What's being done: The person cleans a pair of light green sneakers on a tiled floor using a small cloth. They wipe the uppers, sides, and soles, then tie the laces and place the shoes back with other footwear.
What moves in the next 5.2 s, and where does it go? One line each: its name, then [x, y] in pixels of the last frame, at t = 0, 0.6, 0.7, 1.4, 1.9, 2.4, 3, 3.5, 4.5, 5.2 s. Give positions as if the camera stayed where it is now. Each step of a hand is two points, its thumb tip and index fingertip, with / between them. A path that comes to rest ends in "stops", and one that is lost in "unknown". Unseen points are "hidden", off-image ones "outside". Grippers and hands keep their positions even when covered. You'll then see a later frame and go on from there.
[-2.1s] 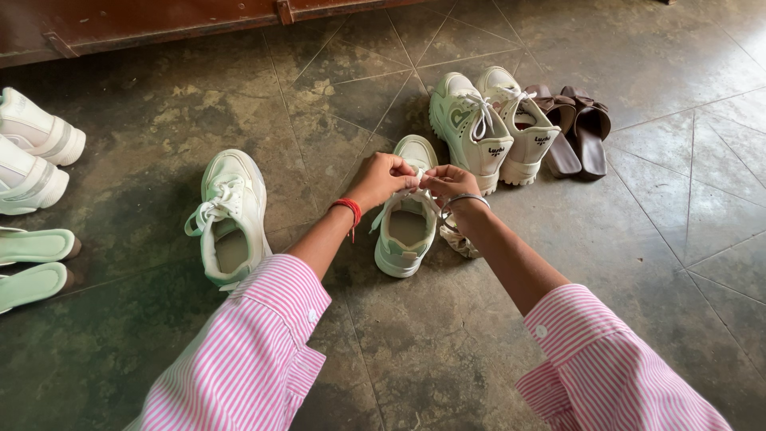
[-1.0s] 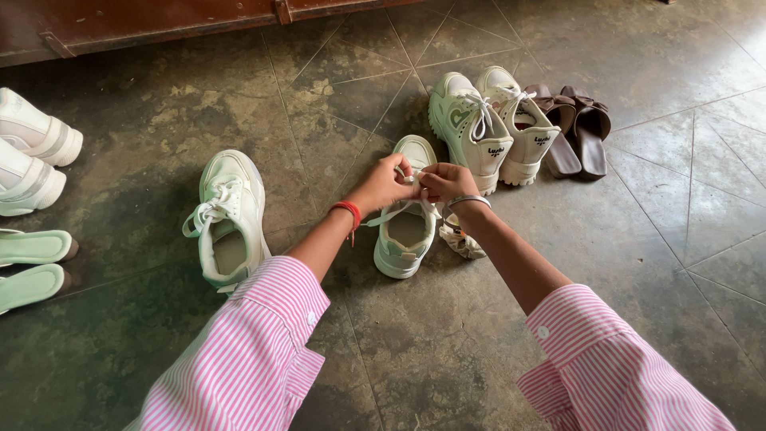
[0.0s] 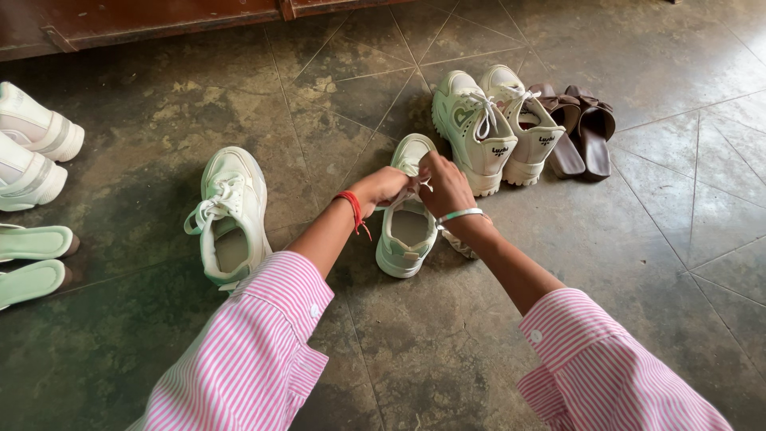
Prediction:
left hand: [416, 181]/[415, 192] [408, 181]/[406, 184] [409, 181]/[408, 183] [401, 168]/[400, 171] [400, 168]/[400, 171] [418, 186]/[415, 178] [361, 164]/[350, 157] [412, 182]/[413, 182] [398, 182]/[394, 184] [416, 187]/[396, 196]
right hand: [420, 187]/[425, 166] [419, 189]/[426, 178] [419, 189]/[427, 180] [438, 219]/[442, 211] [432, 224]/[437, 219] [434, 197]/[431, 182] [440, 178]/[417, 167] [429, 187]/[433, 181] [428, 187]/[426, 176] [433, 189]/[444, 194]

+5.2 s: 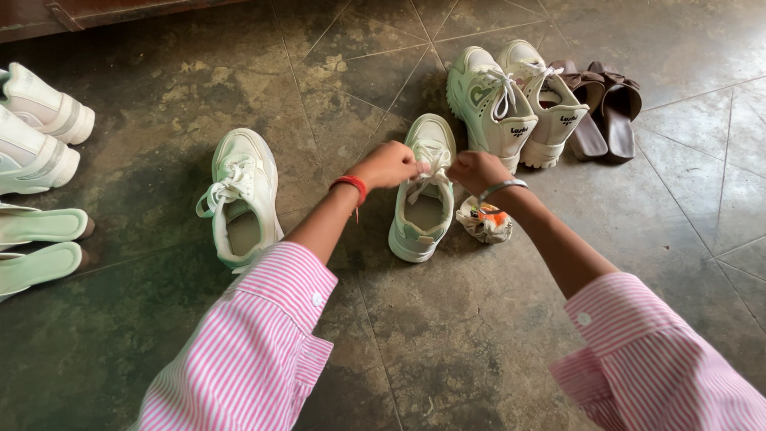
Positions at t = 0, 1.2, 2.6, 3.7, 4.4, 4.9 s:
left hand: [427, 169]/[406, 178] [433, 154]/[419, 166] [426, 159]/[419, 166] [425, 164]/[428, 161] [426, 168]/[423, 165] [423, 178]/[419, 171]
right hand: [445, 171]/[455, 177] [445, 167]/[457, 174] [435, 167]/[435, 166] stops

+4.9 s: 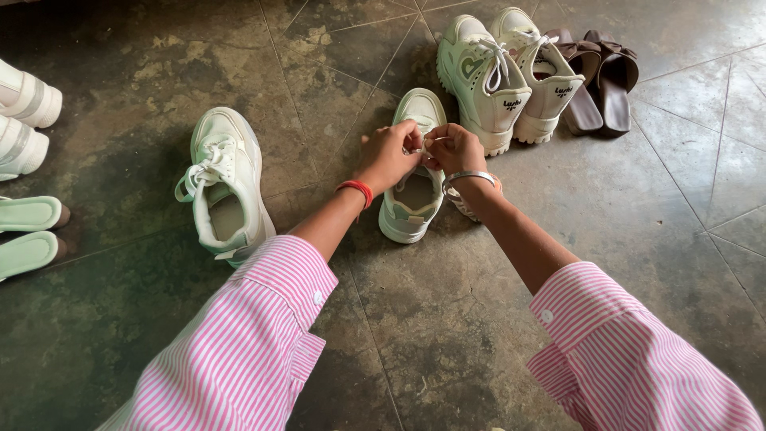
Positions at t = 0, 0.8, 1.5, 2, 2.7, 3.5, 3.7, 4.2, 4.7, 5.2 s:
light green low-top sneaker: [414, 171] [415, 171] [416, 167] [415, 166] [414, 166] [418, 168] [417, 156] [411, 147] [416, 177] [421, 184]
small patterned cloth: [463, 204] [463, 204] [463, 204] [463, 204] [463, 204] [463, 204] [474, 194] [475, 130] [434, 151] [428, 164]
left hand: [419, 157]/[414, 149] [414, 144]/[414, 144] [423, 143]/[417, 151] [412, 138]/[411, 141] [408, 128]/[402, 140] [423, 151]/[412, 157] [449, 216]/[410, 221] [410, 186]/[412, 168] [449, 189]/[428, 138] [437, 158]/[433, 142]
right hand: [429, 141]/[430, 141] [423, 150]/[438, 135] [428, 152]/[437, 148] [436, 165]/[443, 159] [438, 170]/[448, 168] [472, 165]/[478, 155] [484, 208]/[488, 193] [479, 105]/[486, 97] [448, 102]/[446, 90] [452, 96]/[460, 72]

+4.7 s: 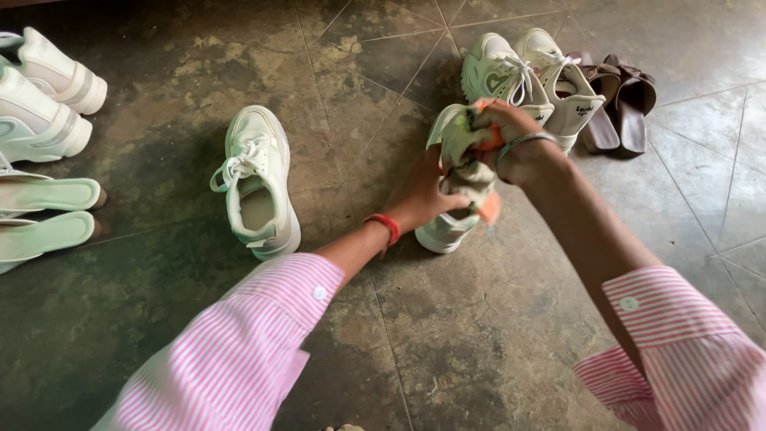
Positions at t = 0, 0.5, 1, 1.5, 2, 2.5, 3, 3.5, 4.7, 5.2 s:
light green low-top sneaker: [445, 186] [452, 193] [452, 193] [452, 193] [452, 193] [452, 193] [454, 171] [424, 155] [417, 146] [408, 146]
small patterned cloth: [469, 162] [466, 175] [469, 119] [428, 152] [443, 154] [466, 150] [524, 151] [423, 183] [416, 64] [387, 155]
left hand: [470, 200]/[454, 149] [463, 169]/[458, 154] [430, 117]/[430, 128] [422, 134]/[430, 142] [446, 152]/[452, 168] [446, 133]/[448, 153] [467, 222]/[464, 217] [426, 224]/[421, 208] [437, 212]/[416, 206] [430, 210]/[417, 201]
right hand: [476, 117]/[475, 105] [482, 111]/[490, 89] [473, 106]/[464, 73] [430, 152]/[423, 129] [455, 123]/[458, 111] [474, 110]/[475, 120] [520, 142]/[520, 137] [437, 215]/[429, 197] [446, 84]/[445, 68] [420, 190]/[419, 167]

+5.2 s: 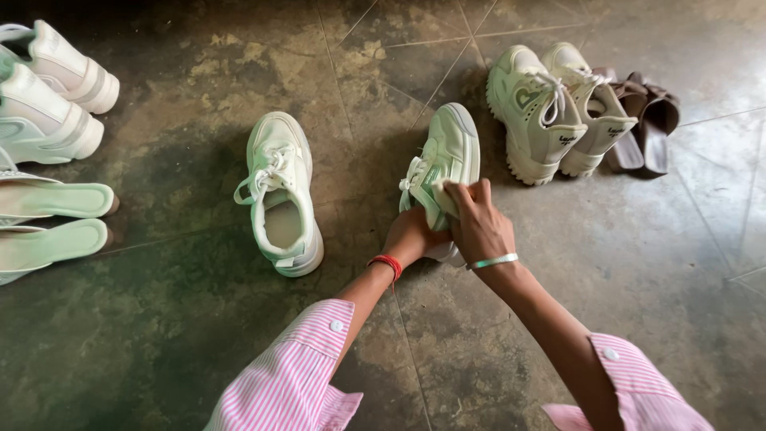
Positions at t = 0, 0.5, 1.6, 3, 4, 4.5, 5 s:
light green low-top sneaker: [440, 171] [448, 175] [449, 165] [455, 174] stops
small patterned cloth: [445, 199] [445, 105] [459, 204] [477, 113] [473, 202] [484, 142] [471, 230]
left hand: [456, 232]/[440, 222] [464, 236]/[424, 233] [460, 233]/[433, 224] [469, 234]/[427, 228] stops
right hand: [450, 214]/[449, 191] [452, 118]/[457, 93] [453, 207]/[458, 190] [471, 113]/[481, 104] [477, 199]/[473, 192] [475, 147]/[487, 133] [461, 240]/[472, 222]

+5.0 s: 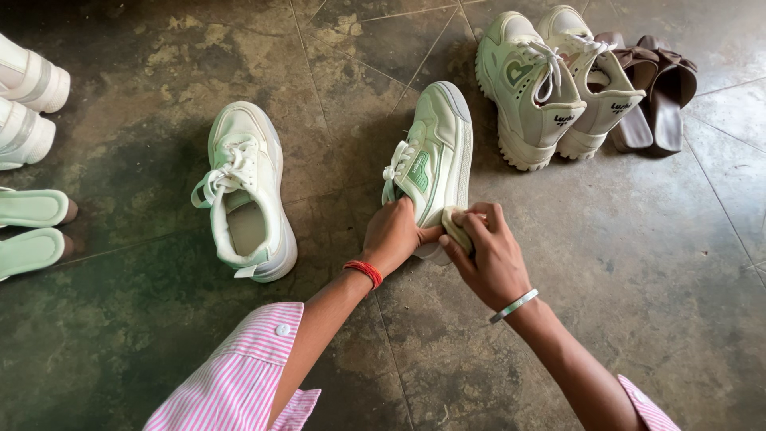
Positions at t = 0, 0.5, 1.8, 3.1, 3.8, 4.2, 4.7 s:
light green low-top sneaker: [433, 166] [432, 170] [436, 164] [437, 168] [435, 166] [444, 160] [489, 201]
small patterned cloth: [457, 227] [453, 116] [463, 216] [460, 79] [462, 193] [491, 163] [551, 84]
left hand: [454, 230]/[416, 227] [456, 235]/[415, 223] [455, 233]/[418, 225] [458, 236]/[417, 226] [449, 237]/[412, 226] [459, 190]/[454, 183] [505, 59]/[523, 88]
right hand: [446, 239]/[459, 219] [456, 125]/[453, 108] [455, 220]/[468, 208] [462, 81]/[459, 75] [465, 206]/[462, 188] [488, 172]/[492, 153] [512, 115]/[528, 93]

